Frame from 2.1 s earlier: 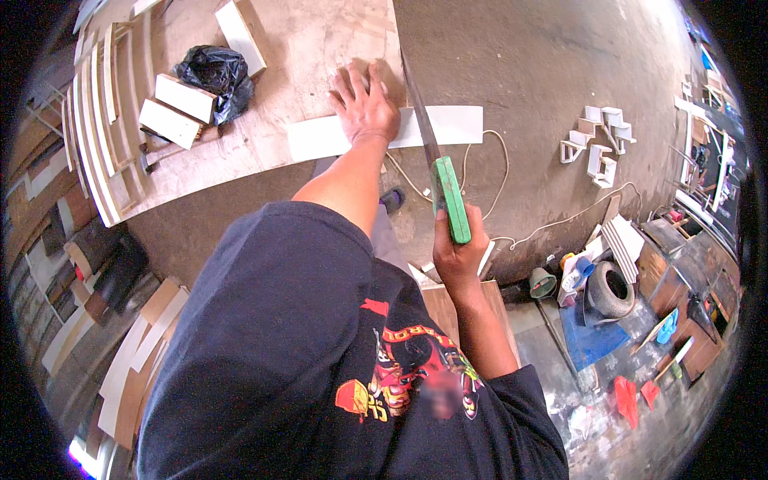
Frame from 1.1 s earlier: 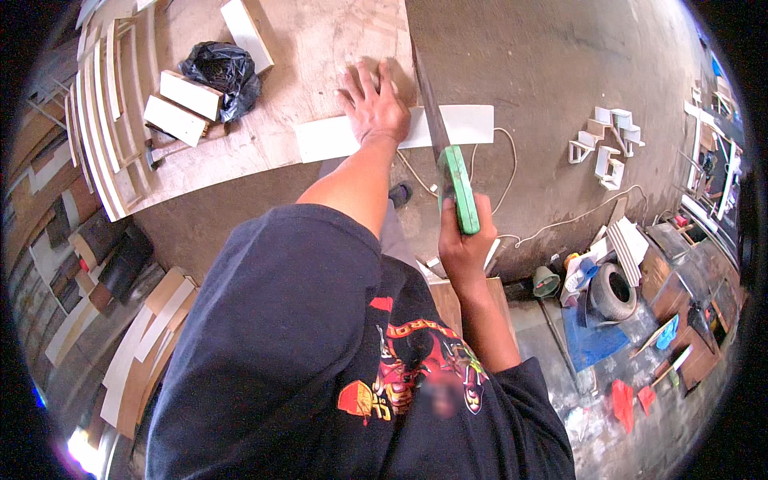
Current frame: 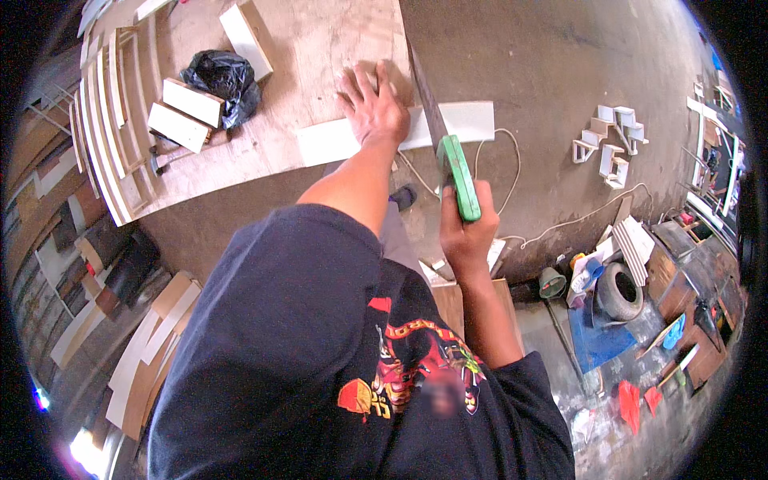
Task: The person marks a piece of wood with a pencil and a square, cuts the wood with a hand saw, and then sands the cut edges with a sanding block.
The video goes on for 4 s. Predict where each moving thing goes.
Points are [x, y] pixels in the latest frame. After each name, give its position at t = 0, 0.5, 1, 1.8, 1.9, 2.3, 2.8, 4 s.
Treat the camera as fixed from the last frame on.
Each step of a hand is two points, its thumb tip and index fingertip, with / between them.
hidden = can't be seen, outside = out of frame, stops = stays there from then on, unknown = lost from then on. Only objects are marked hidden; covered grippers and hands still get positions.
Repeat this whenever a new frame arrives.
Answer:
hand saw with green handle: [444, 140] [441, 139] [444, 142] [445, 153] [441, 137] [440, 129] [444, 160] [444, 163]
right hand: [449, 188]/[459, 189] [444, 189]/[455, 191] [447, 190]/[456, 194] [446, 191]/[460, 196] [444, 189]/[456, 194] [447, 185]/[456, 189] [447, 207]/[457, 212] [447, 207]/[457, 205]

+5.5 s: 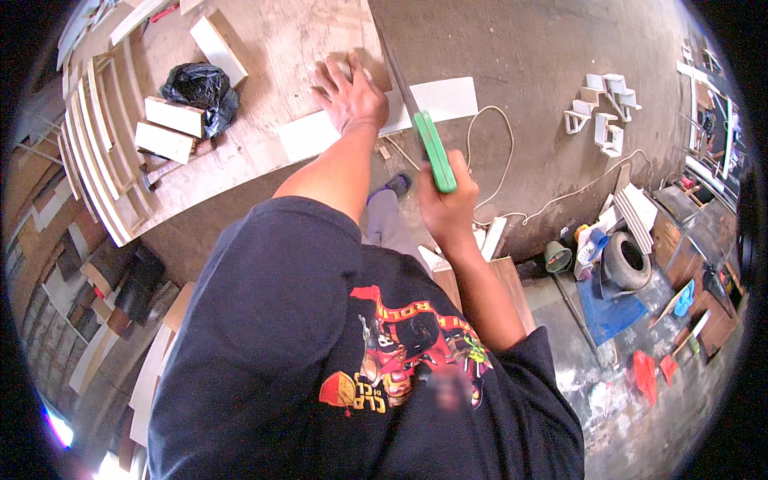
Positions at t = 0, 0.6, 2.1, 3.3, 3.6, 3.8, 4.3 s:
hand saw with green handle: [418, 116] [418, 118] [418, 117] [425, 139] [427, 144] [427, 159] [416, 113]
right hand: [428, 175]/[436, 176] [428, 174]/[435, 174] [430, 185]/[438, 181] [434, 201]/[440, 203] [433, 204]/[440, 198] [436, 206]/[442, 205] [429, 175]/[430, 167]

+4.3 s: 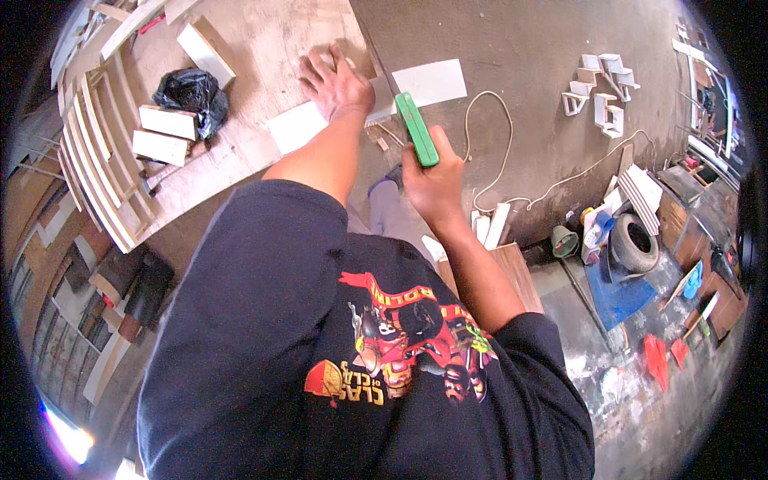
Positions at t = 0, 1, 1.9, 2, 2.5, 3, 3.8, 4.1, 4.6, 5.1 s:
hand saw with green handle: [401, 98] [407, 115] [405, 105] [412, 130] [403, 99] [420, 153] [404, 115] [408, 122] [424, 171] [408, 116]
right hand: [419, 159]/[420, 151] [423, 177]/[430, 172] [417, 169]/[426, 168] [420, 185]/[430, 184] [415, 163]/[422, 157] [426, 190]/[433, 190] [417, 177]/[424, 173] [422, 188]/[427, 185] [426, 214]/[433, 211] [420, 191]/[426, 184]

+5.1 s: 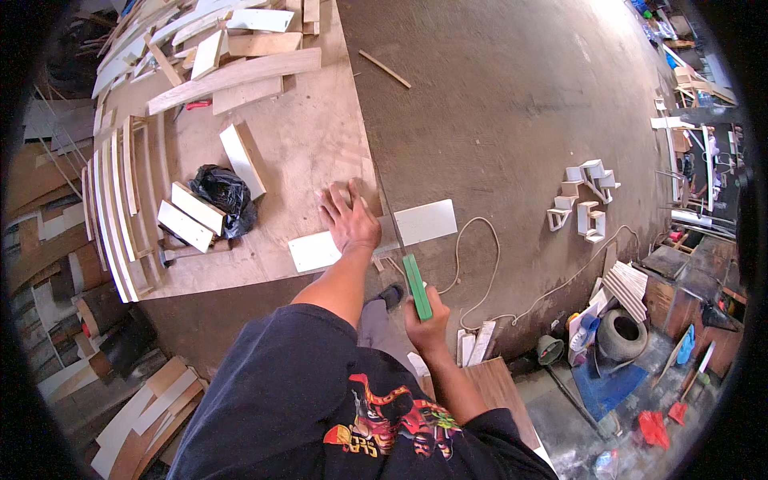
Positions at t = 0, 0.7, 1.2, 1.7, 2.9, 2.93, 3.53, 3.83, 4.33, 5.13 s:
hand saw with green handle: [406, 253] [410, 278] [412, 275] [413, 272] [405, 255] [408, 260] [404, 239] [403, 241] [413, 287] [408, 261]
right hand: [410, 317]/[416, 312] [414, 320]/[422, 324] [418, 318]/[425, 321] [418, 309]/[422, 312] [415, 309]/[417, 303] [416, 314]/[420, 311] [411, 293]/[415, 293] [412, 296]/[418, 294] [417, 325]/[427, 327] [413, 312]/[419, 311]

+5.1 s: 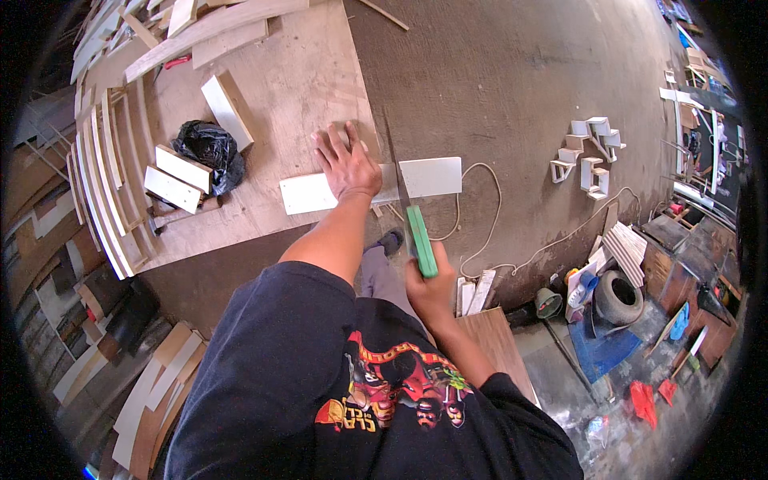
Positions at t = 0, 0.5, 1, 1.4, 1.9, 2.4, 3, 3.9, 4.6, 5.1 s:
hand saw with green handle: [409, 208] [406, 182] [413, 206] [401, 180] [415, 205] [397, 153] [396, 151] [406, 173] [413, 196] [407, 178]
long white wooden board: [330, 190] [322, 161] [325, 163] [326, 167] [324, 164] [325, 167] hidden hidden [325, 162] [323, 164]
left hand: [361, 147]/[348, 122] [357, 113]/[342, 92] [362, 117]/[345, 97] [360, 119]/[343, 100] [358, 118]/[341, 98] [362, 123]/[345, 105] unknown
right hand: [415, 263]/[422, 262] [417, 234]/[425, 232] [420, 257]/[428, 255] [414, 235]/[418, 234] [420, 253]/[427, 246] [412, 214]/[420, 210] [411, 216]/[415, 207] [414, 234]/[423, 231] [417, 242]/[421, 233] [417, 234]/[424, 229]

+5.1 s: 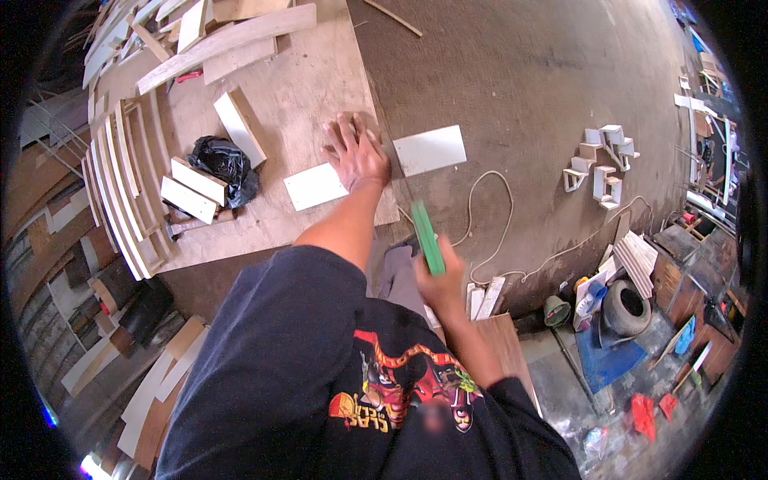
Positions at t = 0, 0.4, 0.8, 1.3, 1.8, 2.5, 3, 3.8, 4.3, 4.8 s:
hand saw with green handle: [414, 202] [425, 234] [418, 229] [404, 203] [332, 130] [313, 114] [307, 119] [307, 119] hidden hidden
long white wooden board: [335, 180] [338, 179] [339, 173] [343, 171] [264, 107] [272, 146] [267, 148] hidden hidden hidden
small white wood piece: hidden [415, 154] [415, 154] [415, 154] [415, 154] [415, 154] [415, 154] [415, 154] [415, 119] [422, 116]
left hand: [371, 136]/[355, 115] [372, 133]/[355, 112] [374, 130]/[358, 109] [370, 179]/[355, 141] [277, 128]/[259, 112] [269, 142]/[255, 132] [362, 154]/[358, 141] [396, 152]/[402, 156] [382, 150]/[381, 156] [393, 147]/[392, 152]
right hand: [422, 253]/[429, 250] [438, 272]/[442, 270] [423, 276]/[428, 272] [410, 270]/[414, 265] [357, 208]/[351, 197] [318, 196]/[311, 172] [364, 173]/[372, 143] [412, 157]/[412, 138] [401, 153]/[401, 138] [403, 154]/[403, 140]

